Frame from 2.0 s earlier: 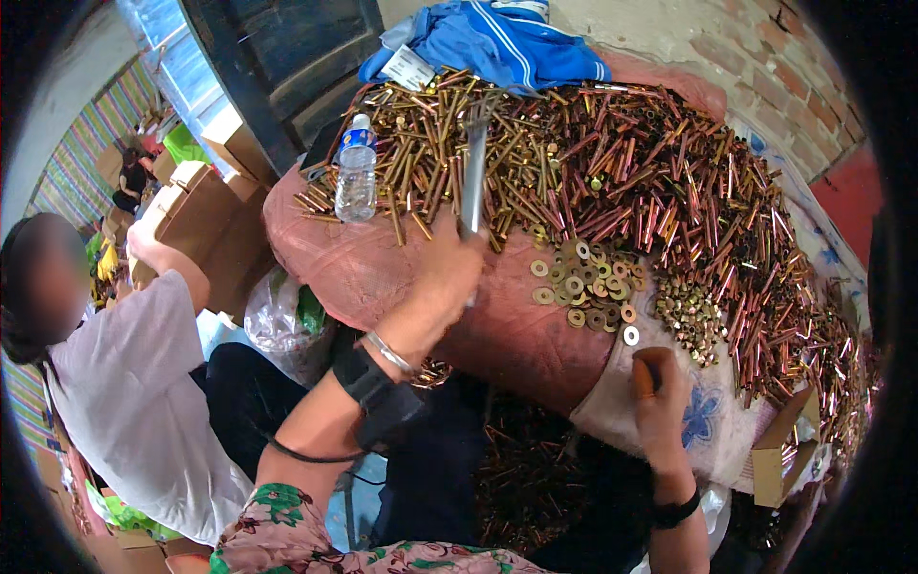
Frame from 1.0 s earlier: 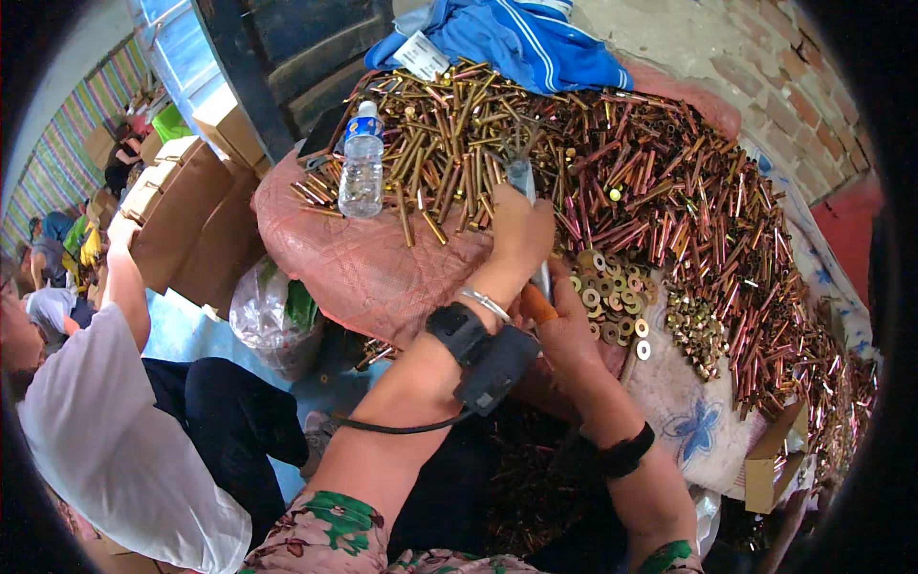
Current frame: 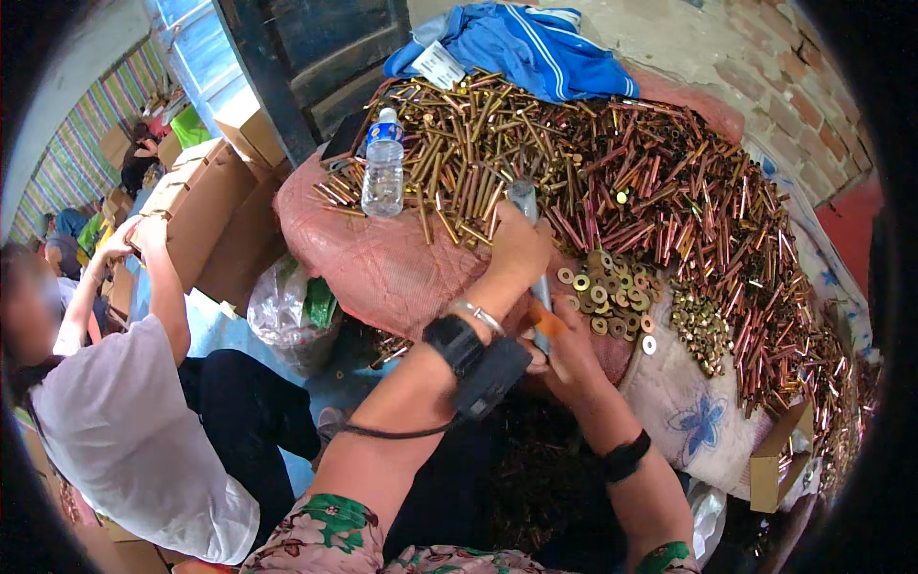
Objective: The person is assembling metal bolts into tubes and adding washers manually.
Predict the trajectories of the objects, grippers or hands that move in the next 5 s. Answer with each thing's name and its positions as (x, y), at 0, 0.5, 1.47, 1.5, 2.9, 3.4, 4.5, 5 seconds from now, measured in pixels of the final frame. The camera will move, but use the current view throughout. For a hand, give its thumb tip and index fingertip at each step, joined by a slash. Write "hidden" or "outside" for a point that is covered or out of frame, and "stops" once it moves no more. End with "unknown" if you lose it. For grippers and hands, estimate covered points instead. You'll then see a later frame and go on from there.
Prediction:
hand rake with gray handle: (531, 237) (539, 273) (473, 201) (461, 204) (439, 220) stops
long brass-colored bolt: (476, 237) (476, 237) (476, 237) (476, 237) (546, 287) (602, 322) (699, 357) (702, 350)
flat brass washer: hidden hidden hidden hidden (566, 299) (601, 297) hidden hidden
left hand: (541, 220)/(513, 211) (548, 264)/(520, 253) (486, 200)/(477, 182) (477, 202)/(468, 183) (506, 298)/(515, 297) (561, 332)/(565, 330) (626, 364)/(619, 372) (629, 371)/(624, 373)
right hand: (536, 310)/(528, 303) (535, 345)/(536, 342) (560, 362)/(557, 337) (563, 363)/(559, 339) (574, 309)/(579, 293) (611, 308)/(605, 296) (703, 366)/(705, 357) (730, 331)/(742, 329)

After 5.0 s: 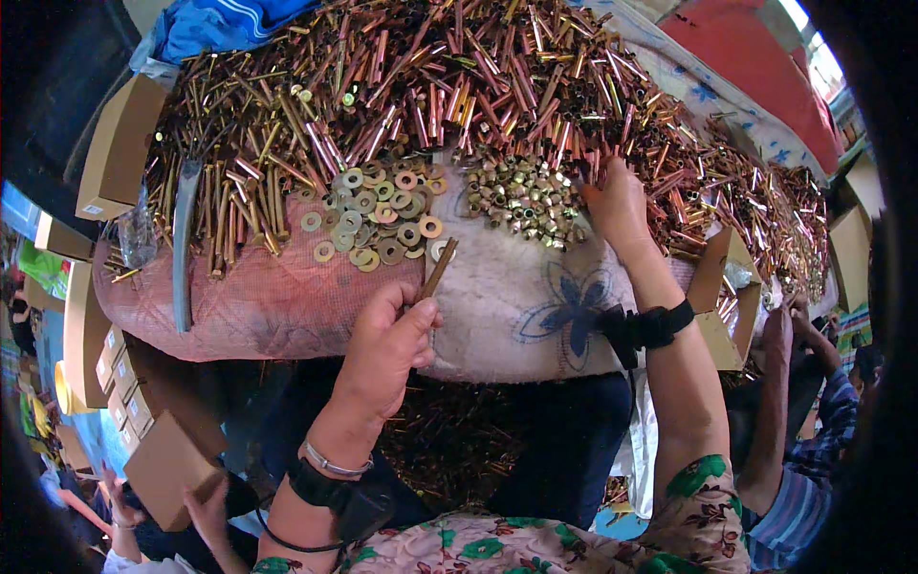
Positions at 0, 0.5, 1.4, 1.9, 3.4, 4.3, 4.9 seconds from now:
long brass-colored bolt: (436, 273) (450, 277) (519, 303) (498, 323) (468, 298) (487, 321) (493, 334)
copper-colored metal tube: hidden (604, 223) (569, 262) (513, 309) (469, 296) (492, 318) (498, 333)
small brass cone nut: hidden hidden hidden hidden (536, 227) (527, 294) (532, 318)
left hand: (431, 301)/(429, 304) (442, 303)/(442, 309) (496, 324)/(503, 324) (504, 316)/(507, 323) (456, 313)/(464, 319) (476, 330)/(480, 338) (483, 346)/(481, 349)
right hand: (587, 184)/(604, 176) (594, 237)/(598, 231) (590, 259)/(579, 243) (510, 324)/(506, 316) (541, 243)/(541, 227) (557, 286)/(532, 272) (540, 329)/(536, 309)

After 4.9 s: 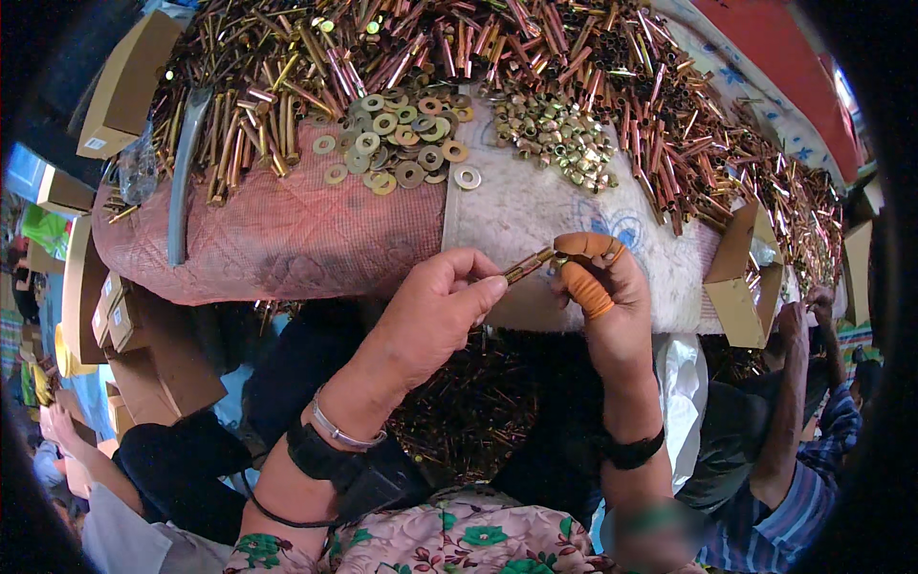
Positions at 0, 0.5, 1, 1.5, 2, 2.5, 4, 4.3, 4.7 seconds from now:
long brass-colored bolt: (516, 273) (519, 286) (517, 288) (514, 292) (518, 295) (527, 307) hidden hidden hidden
copper-colored metal tube: (522, 270) (523, 283) (519, 287) (518, 290) (523, 294) (532, 304) hidden hidden hidden
small brass cone nut: (559, 258) (561, 267) (555, 272) (551, 278) (554, 285) (558, 294) hidden hidden hidden
left hand: (505, 283)/(502, 288) (504, 295)/(500, 299) (503, 297)/(498, 301) (499, 298)/(493, 306) (496, 305)/(492, 308) (506, 314)/(501, 315) (303, 185)/(299, 159) (285, 180)/(284, 164) (321, 160)/(307, 149)
right hand: (568, 271)/(563, 248) (566, 276)/(562, 258) (562, 273)/(559, 258) (552, 261)/(552, 266) (554, 270)/(555, 271) (559, 280)/(566, 295) (632, 201)/(624, 166) (573, 185)/(575, 146) (474, 190)/(495, 161)

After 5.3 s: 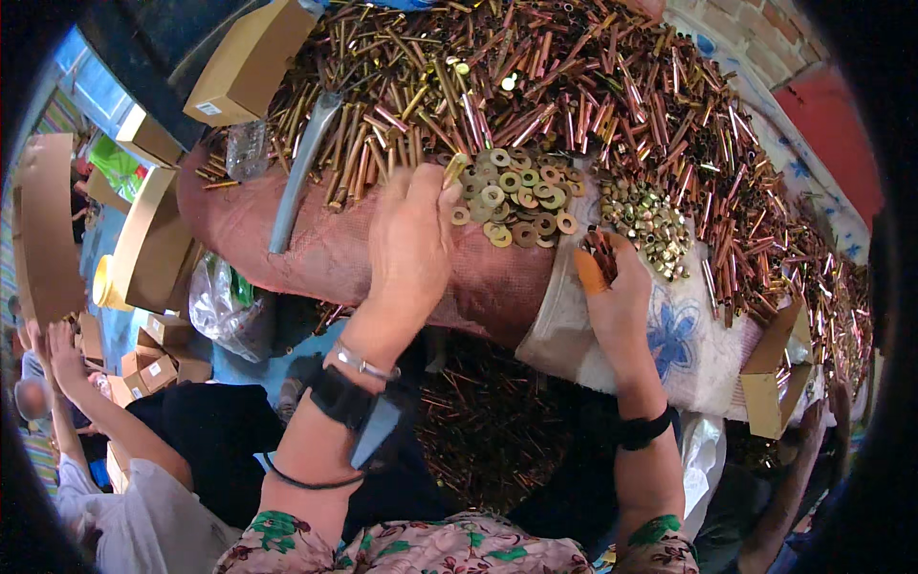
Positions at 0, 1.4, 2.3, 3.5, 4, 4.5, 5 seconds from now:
long brass-colored bolt: (452, 174) (571, 287) (535, 308) (553, 280) (553, 281) (551, 281) (554, 289)
copper-colored metal tube: (601, 254) (612, 259) (552, 296) (557, 277) (557, 277) (554, 278) (558, 284)
left hand: (446, 192)/(443, 181) (561, 307)/(560, 296) (546, 280)/(559, 287) (547, 292)/(545, 301) (546, 295)/(544, 302) (546, 295)/(543, 303) (546, 299)/(547, 310)
right hand: (578, 255)/(596, 238) (640, 244)/(626, 223) (563, 301)/(566, 257) (618, 255)/(622, 243) (598, 272)/(600, 258) (587, 286)/(595, 267) (584, 283)/(597, 264)

